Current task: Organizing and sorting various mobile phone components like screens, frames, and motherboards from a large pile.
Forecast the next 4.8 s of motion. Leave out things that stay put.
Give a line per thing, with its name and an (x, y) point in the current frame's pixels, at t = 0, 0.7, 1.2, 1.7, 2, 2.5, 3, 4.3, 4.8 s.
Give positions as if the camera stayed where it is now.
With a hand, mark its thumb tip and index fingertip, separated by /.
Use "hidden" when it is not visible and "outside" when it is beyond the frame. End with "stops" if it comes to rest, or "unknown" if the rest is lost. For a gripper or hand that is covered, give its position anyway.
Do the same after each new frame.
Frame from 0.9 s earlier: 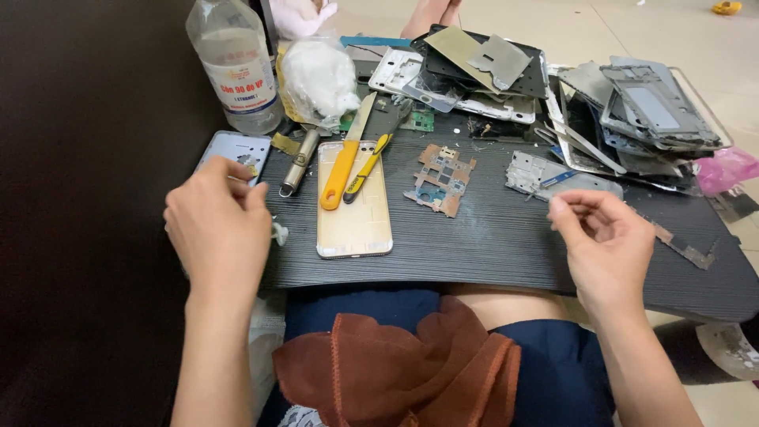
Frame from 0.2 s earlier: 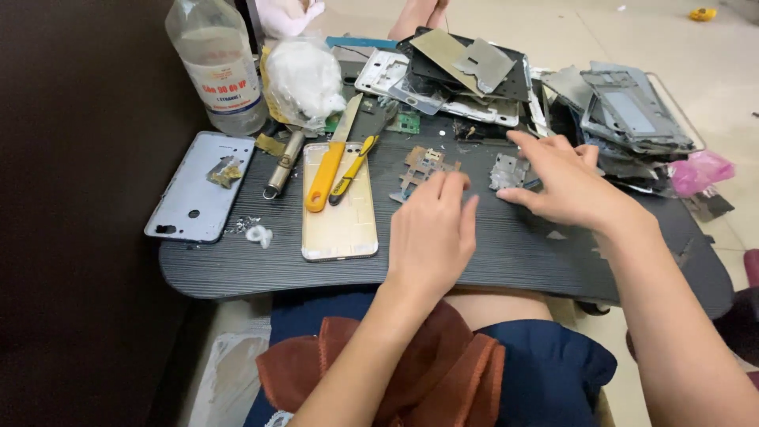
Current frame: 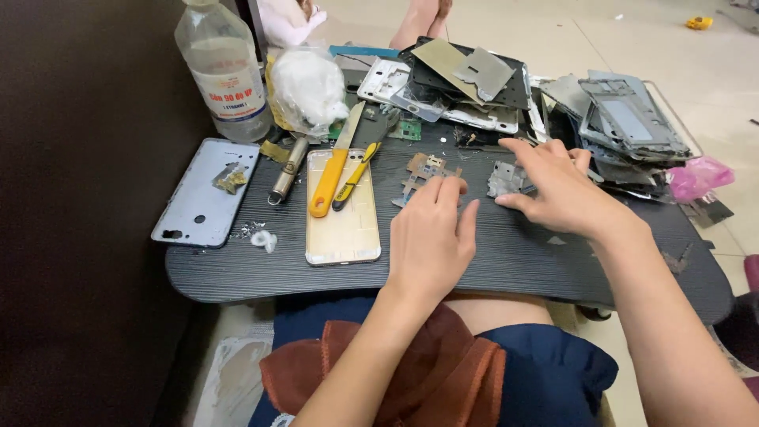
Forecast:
gray metal phone midframe: (515, 181) (481, 192) (476, 209) (491, 193) (549, 109) (478, 73) stops
blue circuit board with narrow arm: hidden hidden (542, 173) (525, 174) (525, 174) (525, 174) (525, 174) (549, 177) (538, 182)
white plastic looped strip: hidden hidden (527, 150) (527, 150) (527, 150) (527, 150) (527, 150) (527, 150) (516, 165)
left hand: (470, 205)/(462, 190) (456, 186)/(435, 174) (420, 194)/(401, 165) (415, 178)/(383, 153) (420, 182)/(392, 157) (424, 185)/(410, 176) (433, 187)/(435, 199) (440, 188)/(447, 203) (441, 189)/(447, 202)
right hand: (503, 201)/(503, 144) (473, 218)/(455, 142) (543, 193)/(544, 189) (548, 184)/(535, 193) (590, 129)/(573, 129) (510, 73)/(501, 85) (495, 76)/(492, 88) (529, 204)/(522, 188) (519, 194)/(508, 199)

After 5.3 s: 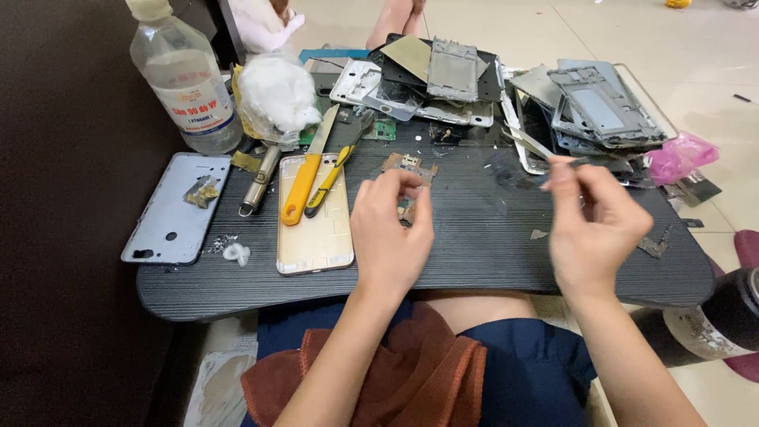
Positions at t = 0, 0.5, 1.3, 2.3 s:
blue circuit board with narrow arm: (522, 174) (494, 195) (478, 186) (464, 194)
white plastic looped strip: (484, 196) (478, 229) (446, 199) (439, 194)
left hand: (422, 195)/(420, 188) (467, 215)/(447, 194) (434, 196)/(408, 170) (427, 195)/(405, 176)
right hand: (556, 168)/(549, 168) (540, 174)/(535, 178) (528, 176)/(522, 182) (517, 180)/(509, 188)

